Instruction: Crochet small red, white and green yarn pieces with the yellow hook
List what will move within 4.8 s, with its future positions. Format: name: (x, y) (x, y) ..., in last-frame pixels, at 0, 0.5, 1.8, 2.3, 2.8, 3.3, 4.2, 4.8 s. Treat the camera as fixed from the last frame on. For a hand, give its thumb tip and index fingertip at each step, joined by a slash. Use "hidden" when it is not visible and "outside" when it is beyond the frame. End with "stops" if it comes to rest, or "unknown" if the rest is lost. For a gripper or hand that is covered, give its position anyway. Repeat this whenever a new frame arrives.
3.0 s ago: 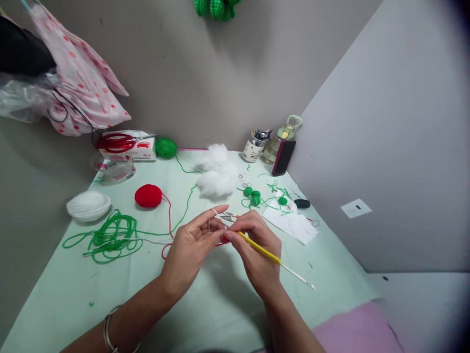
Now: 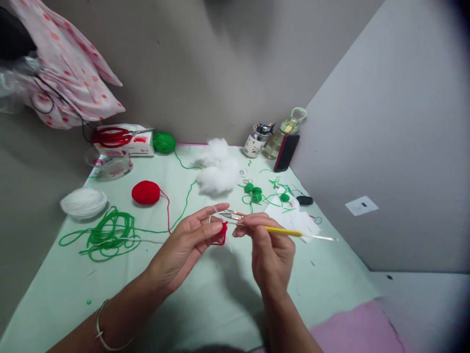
yellow crochet hook: (279, 231) (270, 235) (276, 220) (288, 242) (279, 234) (274, 218) (253, 221) (250, 224)
small red and white crochet piece: (222, 230) (224, 236) (229, 229) (228, 230) (230, 229) (235, 235) (223, 237) (225, 238)
left hand: (226, 220)/(230, 205) (231, 224)/(228, 205) (228, 221)/(230, 205) (232, 229)/(229, 206) (227, 223)/(226, 207) (227, 225)/(230, 213) (217, 218)/(225, 210) (210, 214)/(212, 212)
right hand: (258, 223)/(246, 223) (244, 229)/(234, 227) (261, 218)/(250, 224) (261, 232)/(247, 233) (252, 227)/(242, 230) (261, 219)/(251, 226) (234, 224)/(225, 233) (229, 228)/(223, 240)

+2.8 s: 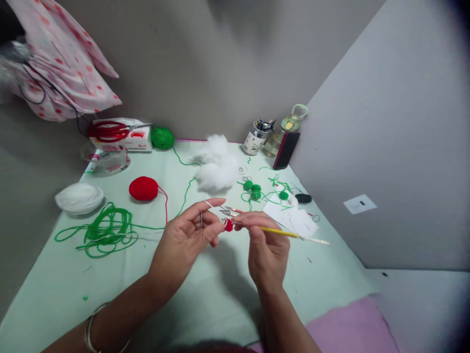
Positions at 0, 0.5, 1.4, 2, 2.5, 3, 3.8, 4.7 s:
yellow crochet hook: (278, 231) (273, 215) (251, 218) (248, 221) (252, 223) (254, 251) (268, 244) (271, 246)
small red and white crochet piece: (228, 226) (233, 232) (222, 234) (223, 235) (224, 229) (224, 227) (233, 226) (229, 232)
left hand: (226, 220)/(224, 204) (225, 221)/(228, 210) (216, 214)/(223, 206) (208, 210)/(210, 209) (211, 207)/(215, 202) (219, 221)/(221, 200) (229, 225)/(219, 199) (232, 228)/(227, 197)
right hand: (251, 224)/(240, 226) (260, 216)/(249, 223) (232, 220)/(223, 230) (227, 224)/(222, 236) (232, 221)/(225, 229) (230, 231)/(224, 223) (243, 227)/(234, 223) (242, 232)/(235, 228)

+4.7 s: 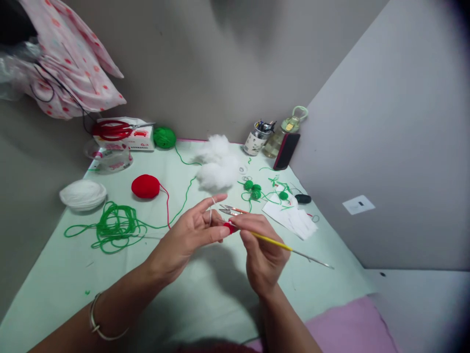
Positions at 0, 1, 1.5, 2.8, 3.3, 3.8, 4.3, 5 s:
yellow crochet hook: (270, 241) (277, 225) (269, 217) (273, 221) (240, 273) (264, 241) (274, 218) (282, 231)
small red and white crochet piece: (230, 227) (218, 220) (228, 223) (226, 228) (229, 229) (228, 229) (221, 225) (224, 227)
left hand: (233, 223)/(228, 195) (223, 215)/(229, 202) (229, 222)/(229, 196) (223, 215)/(229, 199) (233, 227)/(234, 204) (232, 226)/(233, 203) (226, 215)/(229, 200) (228, 223)/(231, 204)
right hand: (243, 228)/(236, 223) (249, 219)/(241, 215) (248, 213)/(241, 213) (253, 220)/(241, 224) (230, 241)/(222, 233) (237, 223)/(229, 222) (253, 215)/(244, 214) (256, 226)/(244, 226)

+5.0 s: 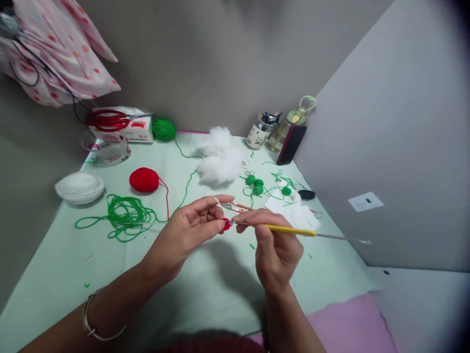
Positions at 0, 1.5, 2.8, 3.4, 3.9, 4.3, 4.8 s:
yellow crochet hook: (289, 230) (289, 231) (273, 235) (278, 240) (267, 272) (278, 226) (278, 229)
left hand: (230, 220)/(233, 199) (228, 220)/(236, 201) (223, 215)/(228, 198) (226, 220)/(227, 199) (237, 226)/(241, 207) (229, 222)/(233, 197) (227, 213)/(234, 201)
right hand: (260, 224)/(247, 224) (259, 226)/(247, 228) (243, 225)/(232, 223) (249, 226)/(238, 218) (240, 237)/(233, 231) (254, 219)/(243, 220) (248, 219)/(240, 215)

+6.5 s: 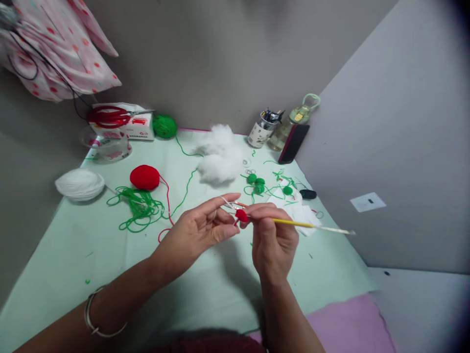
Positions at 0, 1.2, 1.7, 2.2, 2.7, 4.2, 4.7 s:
yellow crochet hook: (291, 224) (250, 276) (273, 225) (267, 230) (267, 242) (275, 209) (286, 232)
small red and white crochet piece: (241, 216) (235, 225) (227, 225) stops
left hand: (240, 225)/(240, 195) (236, 224)/(239, 200) (228, 222)/(234, 194) (232, 219)/(235, 196) (231, 215)/(238, 201) (227, 214)/(230, 194) (227, 215)/(231, 197)
right hand: (263, 216)/(251, 218) (233, 237)/(224, 230) (252, 218)/(242, 218) (237, 219)/(230, 215) (237, 223)/(232, 216) (260, 210)/(250, 214) (260, 222)/(248, 221)

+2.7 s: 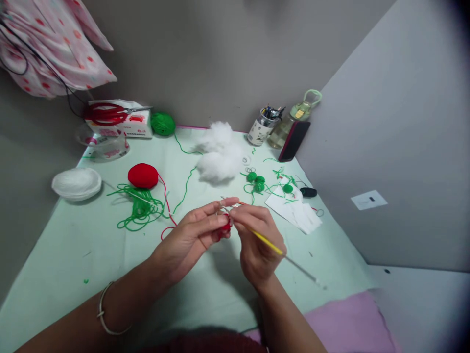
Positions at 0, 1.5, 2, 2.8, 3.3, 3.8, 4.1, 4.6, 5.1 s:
yellow crochet hook: (267, 242) (275, 208) (286, 232) (272, 249) (278, 219) (278, 225) (266, 220) (259, 239) (225, 253)
small red and white crochet piece: (226, 225) (224, 221) (225, 221) (227, 220) (223, 222) (218, 220) (225, 220) (229, 223) (219, 215)
left hand: (230, 214)/(237, 200) (226, 213)/(229, 193) (226, 214)/(230, 196) (232, 218)/(231, 195) (228, 214)/(229, 191) (227, 211)/(233, 200) (233, 218)/(233, 198) (232, 217)/(228, 196) (226, 207)/(225, 200)
right hand: (236, 222)/(231, 216) (260, 209)/(249, 213) (260, 221)/(247, 220) (243, 230)/(232, 223) (253, 215)/(243, 214) (247, 215)/(239, 212) (243, 213)/(233, 211) (235, 221)/(228, 212) (225, 230)/(218, 215)

